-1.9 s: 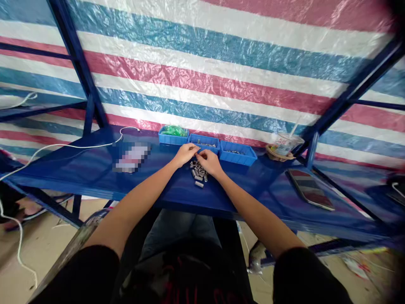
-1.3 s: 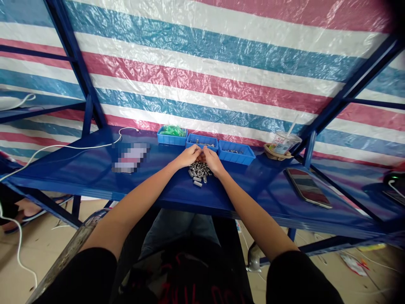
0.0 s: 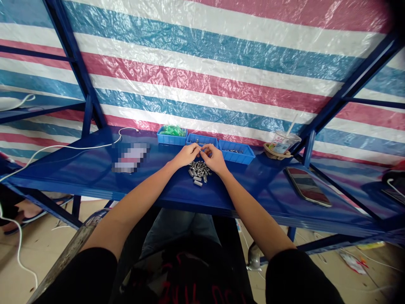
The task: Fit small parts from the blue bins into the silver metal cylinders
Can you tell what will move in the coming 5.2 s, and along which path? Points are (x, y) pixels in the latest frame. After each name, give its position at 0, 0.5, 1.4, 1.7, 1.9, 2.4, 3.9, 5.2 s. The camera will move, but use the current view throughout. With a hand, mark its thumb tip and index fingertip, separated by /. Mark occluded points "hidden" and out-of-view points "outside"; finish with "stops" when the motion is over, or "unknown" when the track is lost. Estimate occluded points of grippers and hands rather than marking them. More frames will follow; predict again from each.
silver metal cylinder: (201, 149) (231, 142) hidden hidden hidden hidden hidden hidden
left hand: (200, 148)/(200, 152) (202, 153)/(203, 156) (196, 154)/(199, 156) (197, 155)/(200, 156) (202, 156)/(203, 156) (202, 151)/(202, 153) (202, 149)/(199, 155) (201, 147)/(196, 158)
right hand: (202, 152)/(201, 150) (228, 141)/(228, 142) (204, 158)/(199, 155) (204, 158)/(199, 156) (207, 150)/(205, 149) (204, 148)/(204, 149) (205, 148)/(202, 152) (201, 151)/(201, 151)

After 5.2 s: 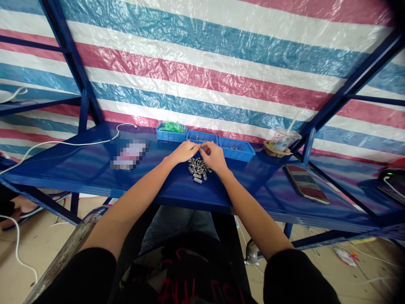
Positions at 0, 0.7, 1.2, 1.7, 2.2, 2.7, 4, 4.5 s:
left hand: (201, 144)/(196, 155) (194, 153)/(195, 156) (192, 155)/(195, 156) (194, 153)/(196, 153) (197, 152)/(201, 149) stops

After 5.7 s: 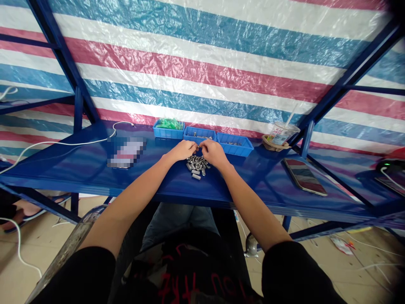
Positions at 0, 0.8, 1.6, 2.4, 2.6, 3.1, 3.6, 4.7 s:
silver metal cylinder: (198, 146) (200, 143) (230, 138) hidden hidden hidden hidden hidden
silver metal cylinder: hidden hidden hidden hidden (199, 151) (199, 142) stops
left hand: (196, 146)/(198, 152) (199, 143)/(199, 148) (203, 153)/(207, 155) (197, 152)/(200, 156) (197, 151)/(201, 152) (199, 144)/(199, 144) (203, 141)/(202, 144) (200, 146)/(204, 142)
right hand: (203, 148)/(199, 148) (202, 144)/(200, 147) (228, 134)/(232, 131) (205, 156)/(202, 158) (204, 152)/(202, 156) (201, 143)/(200, 145) (203, 137)/(202, 148) (205, 140)/(202, 148)

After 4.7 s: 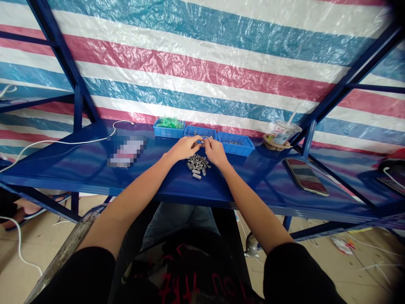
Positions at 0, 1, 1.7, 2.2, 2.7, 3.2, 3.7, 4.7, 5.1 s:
silver metal cylinder: hidden hidden hidden hidden hidden (203, 152) (200, 141) stops
left hand: (200, 145)/(204, 142) (201, 142)/(202, 143) (201, 143)/(203, 140) (201, 140)/(200, 149) (206, 153)/(203, 154) (202, 152)/(205, 154) (199, 141)/(201, 141) (201, 139)/(198, 148) (200, 145)/(202, 143)
right hand: (205, 140)/(203, 147) (204, 139)/(203, 144) (204, 140)/(203, 142) (204, 142)/(201, 144) (217, 134)/(213, 137) (218, 137)/(217, 136) (201, 143)/(200, 143) (203, 145)/(200, 143) (205, 141)/(203, 147)

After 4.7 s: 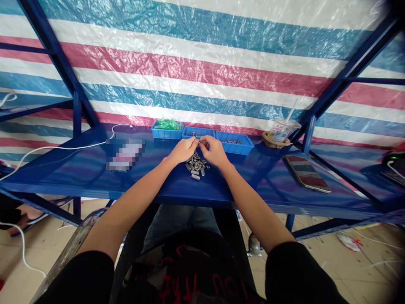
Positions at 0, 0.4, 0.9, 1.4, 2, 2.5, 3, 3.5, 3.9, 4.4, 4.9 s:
silver metal cylinder: (199, 141) (200, 142) (201, 142) (200, 140) (199, 138) (201, 140) (201, 139) (198, 141) (234, 134) hidden hidden
left hand: (199, 140)/(197, 149) (198, 146)/(201, 143) (200, 143)/(201, 143) (199, 141)/(199, 147) (198, 140)/(199, 141) (200, 143)/(202, 140) (200, 143)/(202, 140) (197, 141)/(198, 147) (193, 145)/(195, 147) (189, 150)/(195, 152) (190, 150)/(195, 151)
right hand: (201, 145)/(198, 144) (203, 141)/(201, 148) (203, 143)/(202, 144) (201, 143)/(199, 142) (201, 142)/(200, 139) (204, 138)/(204, 146) (203, 140)/(203, 146) (200, 144)/(198, 142) (229, 133)/(228, 131) (201, 153)/(195, 153) (198, 151)/(196, 152)

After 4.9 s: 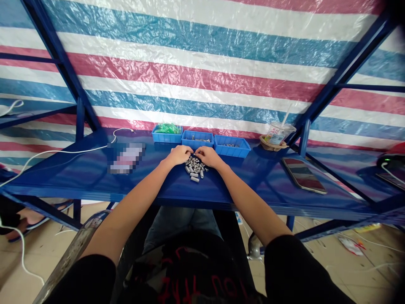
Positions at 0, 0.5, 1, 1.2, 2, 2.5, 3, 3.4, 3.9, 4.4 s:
silver metal cylinder: (191, 153) (197, 150) (197, 149) (198, 149) (197, 148) (198, 146) (196, 146) (197, 146) (196, 147) (231, 136)
left hand: (189, 154)/(194, 155) (195, 150)/(198, 151) (195, 148)/(198, 150) (195, 149)/(198, 151) (196, 149)/(197, 151) (196, 147)/(198, 148) (196, 145)/(195, 151) (196, 150)/(199, 145) (195, 147)/(195, 154) (196, 148)/(197, 152)
right hand: (196, 155)/(194, 156) (199, 150)/(197, 154) (199, 148)/(198, 153) (199, 147)/(198, 154) (199, 148)/(197, 152) (199, 147)/(199, 153) (197, 150)/(196, 146) (200, 145)/(199, 152) (198, 150)/(196, 148) (226, 135)/(225, 138)

